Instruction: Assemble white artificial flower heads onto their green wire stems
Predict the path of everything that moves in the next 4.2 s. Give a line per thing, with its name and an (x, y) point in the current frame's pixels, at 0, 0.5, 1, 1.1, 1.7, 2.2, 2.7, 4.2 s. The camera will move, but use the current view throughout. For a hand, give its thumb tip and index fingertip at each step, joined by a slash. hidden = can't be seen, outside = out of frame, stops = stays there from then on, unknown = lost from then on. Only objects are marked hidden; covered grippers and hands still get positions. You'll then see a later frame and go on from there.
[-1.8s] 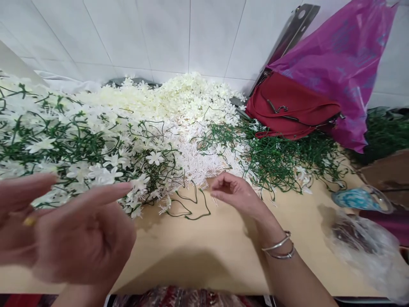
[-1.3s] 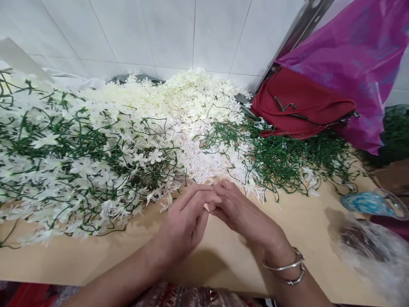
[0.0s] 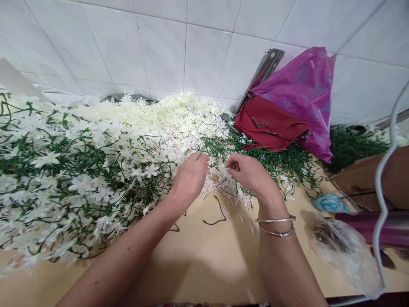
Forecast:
green wire stem: (220, 210) (220, 210) (220, 210) (220, 210) (220, 210) (220, 210) (220, 210) (184, 197)
white flower head: hidden hidden (214, 159) (217, 160) (224, 167) (227, 172) (231, 173) (212, 185)
left hand: (204, 163)/(207, 163) (210, 159)/(214, 161) (216, 161)/(209, 163) (220, 164)/(213, 165) (228, 171)/(222, 172) (230, 176)/(223, 175) (219, 193)/(219, 189) (200, 198)/(194, 187)
right hand: (232, 172)/(226, 171) (240, 161)/(238, 163) (221, 159)/(221, 160) (221, 161)/(222, 163) (225, 169)/(227, 172) (226, 173)/(232, 176) (228, 175)/(237, 168) (211, 187)/(214, 184)

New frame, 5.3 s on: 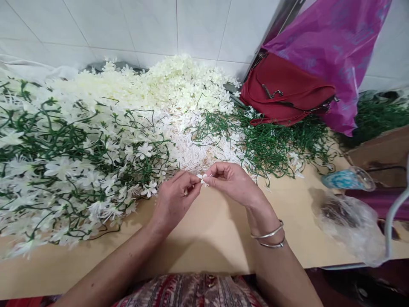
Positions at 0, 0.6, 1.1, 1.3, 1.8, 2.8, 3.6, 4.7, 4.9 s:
green wire stem: (194, 181) hidden hidden hidden hidden hidden (217, 190) stops
white flower head: (203, 178) (204, 182) (207, 181) (206, 182) (205, 181) (229, 216) (240, 213) stops
left hand: (197, 182)/(198, 188) (198, 186)/(201, 187) (200, 186)/(202, 187) (200, 186)/(202, 187) (199, 185)/(202, 188) (214, 209)/(226, 207) (202, 194)/(210, 195) (216, 150)/(220, 152) (223, 141)/(230, 139)
right hand: (203, 179)/(207, 181) (205, 184)/(207, 188) (207, 182)/(209, 180) (207, 182)/(209, 182) (207, 183)/(208, 187) (235, 189)/(232, 195) (241, 172)/(237, 171) (250, 156)/(247, 156) (251, 155)/(247, 156)

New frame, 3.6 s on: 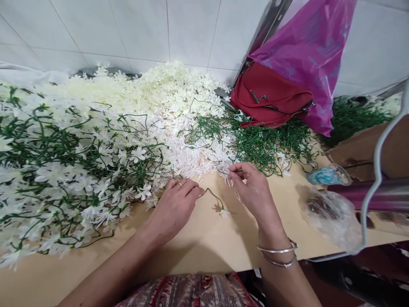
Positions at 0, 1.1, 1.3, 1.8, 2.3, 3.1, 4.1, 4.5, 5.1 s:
green wire stem: (210, 192) (210, 192) (210, 192) (210, 192) (210, 192) (210, 192) (210, 192) (208, 204) (188, 194)
white flower head: (224, 213) (224, 213) (224, 213) (224, 213) (224, 213) (224, 213) (224, 213) (214, 211) (199, 207)
white flower head: hidden hidden hidden hidden (221, 148) (221, 150) (233, 156) (232, 158) (209, 175)
left hand: (195, 194)/(203, 195) (208, 151)/(212, 154) (214, 143)/(221, 141) (220, 139)/(223, 140) (220, 150)/(217, 152) (225, 160)/(219, 158) (199, 200)/(198, 207) (205, 202)/(206, 205) (197, 178)/(197, 175)
right hand: (232, 172)/(228, 171) (240, 156)/(237, 157) (240, 156)/(236, 157) (239, 156)/(236, 155) (235, 156)/(235, 157) (224, 161)/(224, 166) (231, 157)/(234, 159) (228, 157)/(232, 159) (208, 175)/(209, 175)

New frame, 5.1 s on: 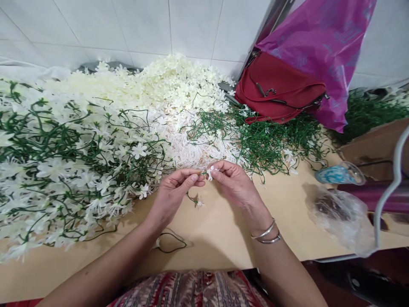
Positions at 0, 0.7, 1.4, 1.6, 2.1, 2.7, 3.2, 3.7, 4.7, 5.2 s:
green wire stem: (190, 191) (188, 201) (189, 205) (190, 206) (192, 204) (192, 203) (190, 201) (191, 202) (184, 191) hidden
white flower head: (200, 205) (195, 217) (199, 218) (202, 217) (205, 214) (205, 215) (203, 213) (204, 212) (204, 200) hidden
white flower head: (211, 172) (206, 173) (202, 178) (202, 179) (202, 179) (198, 179) (201, 175) (200, 176) (180, 162) hidden
left hand: (198, 175)/(199, 172) (198, 178)/(199, 179) (198, 180)/(197, 184) (198, 181)/(198, 185) (198, 181)/(198, 185) (197, 177)/(197, 182) (198, 177)/(198, 181) (195, 177)/(196, 182) (175, 168)/(175, 158) (203, 185)/(211, 172)
right hand: (210, 173)/(212, 173) (206, 173)/(207, 173) (200, 177)/(205, 180) (201, 177)/(206, 180) (200, 177)/(205, 179) (198, 177)/(203, 178) (200, 175)/(203, 174) (198, 174)/(201, 177) (220, 158)/(216, 165) (217, 158)/(211, 157)

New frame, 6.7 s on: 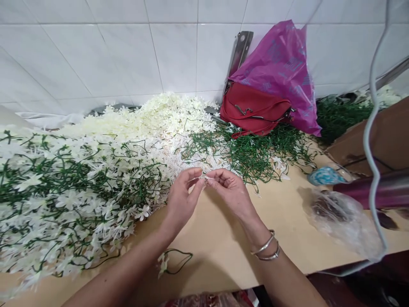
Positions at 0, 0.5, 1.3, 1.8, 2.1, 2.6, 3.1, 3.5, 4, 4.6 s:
white flower head: hidden hidden (207, 176) (212, 174) (209, 177) (206, 178) (232, 164) (245, 177) (238, 220) (224, 300)
handful of white petals: hidden hidden (186, 117) (186, 117) (186, 117) (187, 114) (213, 162) (218, 188) (215, 198) (196, 194)
left hand: (202, 178)/(202, 170) (208, 149)/(214, 152) (208, 175)/(208, 174) (204, 169)/(202, 164) (195, 135)/(192, 127) (196, 128)/(189, 121) (207, 172)/(211, 163) (215, 205)/(218, 197) (206, 219)/(211, 216) (186, 221)/(196, 221)
right hand: (206, 178)/(207, 176) (216, 171)/(213, 170) (209, 178)/(209, 180) (216, 172)/(216, 175) (212, 175)/(213, 178) (211, 175)/(210, 182) (232, 163)/(231, 165) (246, 177)/(247, 179) (238, 188)/(233, 189) (219, 290)/(221, 296)

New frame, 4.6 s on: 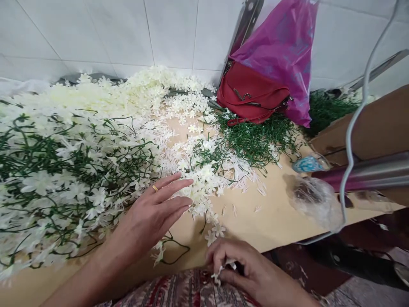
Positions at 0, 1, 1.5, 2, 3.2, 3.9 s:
white flower head: (219, 275) (240, 196) (211, 160) (205, 164) (217, 161) (214, 161)
green wire stem: hidden hidden hidden hidden (182, 129) (176, 178)
left hand: (182, 206)/(192, 205) (177, 218)/(174, 218) (194, 214)/(198, 213) (192, 214)/(203, 209) (187, 133)/(186, 134) (181, 175)/(182, 178)
right hand: (214, 267)/(215, 271) (239, 192)/(240, 193) (209, 159)/(211, 161) (208, 167)/(207, 166) (217, 161)/(215, 161) (214, 162)/(213, 161)

